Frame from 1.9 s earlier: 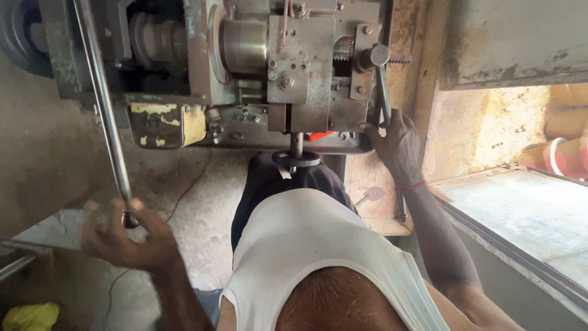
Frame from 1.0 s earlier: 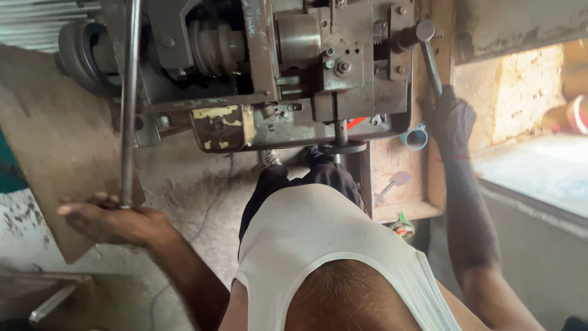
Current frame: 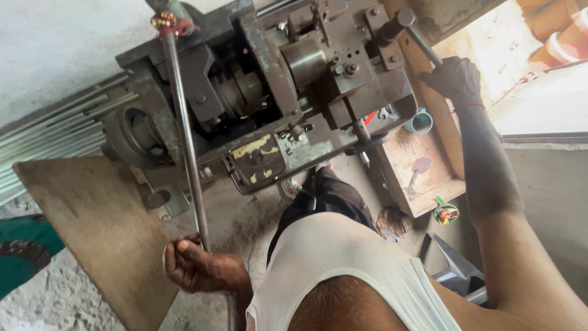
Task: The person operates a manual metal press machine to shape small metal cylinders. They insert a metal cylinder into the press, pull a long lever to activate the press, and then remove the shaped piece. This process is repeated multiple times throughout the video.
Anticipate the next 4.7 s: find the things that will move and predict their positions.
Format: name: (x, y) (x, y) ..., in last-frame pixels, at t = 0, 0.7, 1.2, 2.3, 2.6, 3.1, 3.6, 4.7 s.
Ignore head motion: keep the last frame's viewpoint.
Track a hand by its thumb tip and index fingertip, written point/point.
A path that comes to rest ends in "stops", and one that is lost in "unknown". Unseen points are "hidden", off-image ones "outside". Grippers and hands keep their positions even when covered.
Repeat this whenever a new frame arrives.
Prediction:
long shiny steel lever: (187, 143) (99, 210) hidden (142, 149) (175, 141) (219, 153) (201, 132) (158, 150)
grey lever with round hub: (450, 75) (387, 82) hidden (393, 161) (421, 166) (471, 126) (473, 73) (447, 86)
left hand: (182, 245)/(171, 244) (106, 293)/(79, 300) (226, 257)/(291, 200) (142, 222)/(133, 215) (165, 217)/(153, 212) (247, 230)/(229, 217) (229, 211)/(219, 203) (133, 264)/(132, 252)
right hand: (420, 77)/(439, 76) (350, 81)/(375, 80) (206, 174)/(218, 164) (370, 154)/(388, 167) (398, 155)/(415, 166) (439, 123)/(468, 129) (447, 76)/(467, 83) (434, 81)/(444, 81)

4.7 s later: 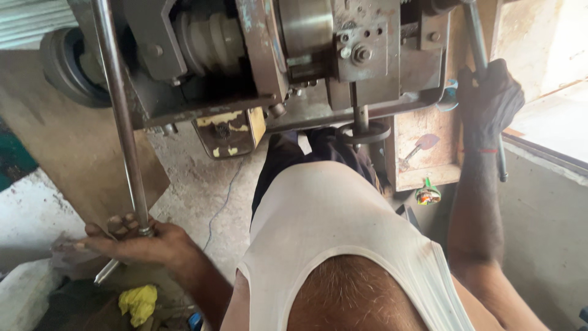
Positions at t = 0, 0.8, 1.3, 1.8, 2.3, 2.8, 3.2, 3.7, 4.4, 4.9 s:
long shiny steel lever: (119, 101) (118, 100) (137, 96) (139, 102) (131, 105) (118, 105) (110, 103) (111, 103) (86, 98) (84, 96)
left hand: (87, 239)/(89, 219) (102, 218)/(101, 206) (136, 196)/(132, 177) (113, 221)/(126, 201) (99, 229)/(111, 211) (92, 235)/(98, 217) (92, 236)/(101, 221) (93, 234)/(102, 216) (30, 252)/(42, 234) outside/(29, 231)
right hand: (474, 72)/(485, 76) (459, 77)/(461, 60) (565, 65)/(553, 65) (410, 127)/(410, 139) (359, 140)/(357, 134) (382, 138)/(375, 145) (338, 157)/(336, 147) (340, 147)/(339, 136) (336, 139)/(339, 141) (382, 144)/(378, 140)

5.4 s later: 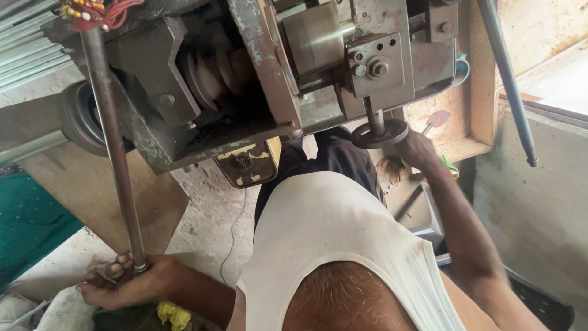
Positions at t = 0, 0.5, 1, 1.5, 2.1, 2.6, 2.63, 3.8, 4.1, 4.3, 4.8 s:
long shiny steel lever: (114, 147) (113, 150) (108, 152) (105, 155) (107, 156) (107, 153) (107, 153) (112, 158) stops
left hand: (91, 290)/(89, 277) (81, 294)/(99, 273) (115, 266)/(81, 290) (79, 294)/(94, 275) (81, 293)/(94, 276) (84, 292)/(94, 273) (83, 293)/(94, 273) (98, 296)/(97, 274) (126, 262)/(91, 285) (93, 290)/(91, 290) (116, 258)/(84, 283)
right hand: (391, 137)/(390, 132) (397, 140)/(396, 132) (371, 144)/(363, 151) (404, 133)/(379, 148) (417, 129)/(395, 151) (420, 124)/(399, 149) (419, 124)/(399, 149) (382, 148)/(381, 129) (345, 147)/(349, 146) (386, 148)/(381, 145) (405, 130)/(383, 141)

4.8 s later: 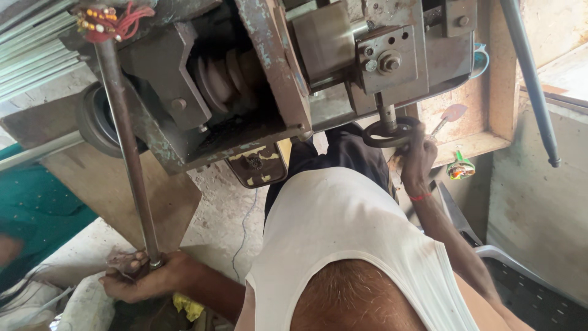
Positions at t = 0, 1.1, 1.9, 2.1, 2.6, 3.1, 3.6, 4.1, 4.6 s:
left hand: (134, 252)/(105, 276) (125, 267)/(101, 275) (150, 248)/(118, 280) (117, 284)/(107, 278) (134, 260)/(113, 273) (139, 255)/(111, 275) (141, 254)/(112, 275) (142, 270)/(120, 278) (106, 283)/(114, 263)
right hand: (422, 127)/(398, 139) (359, 142)/(371, 139) (371, 150)/(368, 142) (412, 142)/(406, 132) (428, 123)/(403, 131) (440, 118)/(416, 143) (387, 133)/(385, 131) (394, 145)/(390, 126) (409, 137)/(406, 132)

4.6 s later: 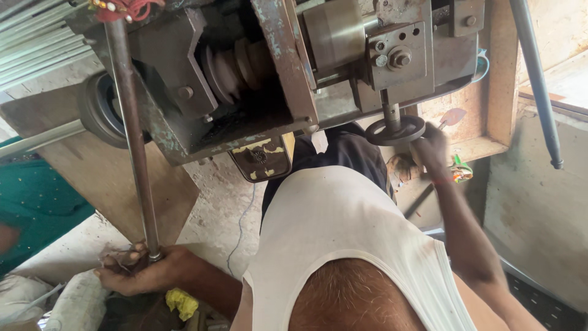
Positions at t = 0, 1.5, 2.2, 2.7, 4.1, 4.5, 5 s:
long shiny steel lever: (134, 140) (185, 119) (129, 162) (124, 154) (125, 141) (132, 146) (128, 147)
black handwheel: (395, 131) (422, 147) (380, 116) (386, 127) (391, 133) stops
left hand: (99, 277)/(107, 257) (141, 223)/(121, 229) (118, 308)/(103, 292) (96, 295)/(104, 271) (120, 257)/(92, 270) (110, 284)/(115, 263) (89, 288)/(102, 265)
right hand: (408, 138)/(405, 134) (420, 145)/(420, 141) (357, 139)/(349, 129) (371, 143)/(366, 148) (409, 139)/(405, 140) (389, 144)/(387, 134) (400, 140)/(399, 133)

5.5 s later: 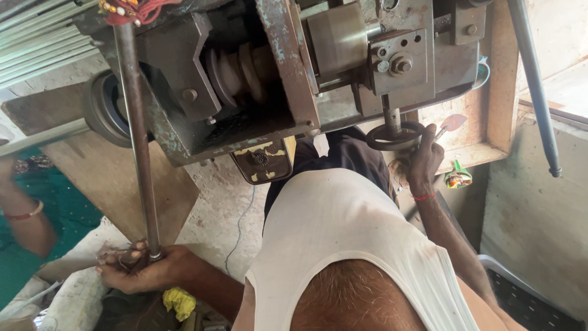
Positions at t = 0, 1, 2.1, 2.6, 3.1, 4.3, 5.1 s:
left hand: (100, 274)/(109, 255) (101, 272)/(110, 252) (101, 273)/(109, 253) (126, 259)/(102, 260) (110, 275)/(110, 254) (131, 236)/(94, 265) (137, 249)/(108, 264)
right hand: (436, 126)/(409, 131) (401, 134)/(400, 137) (375, 155)/(373, 155) (440, 127)/(412, 149) (433, 131)/(412, 155) (381, 155)/(385, 143) (440, 130)/(410, 139)

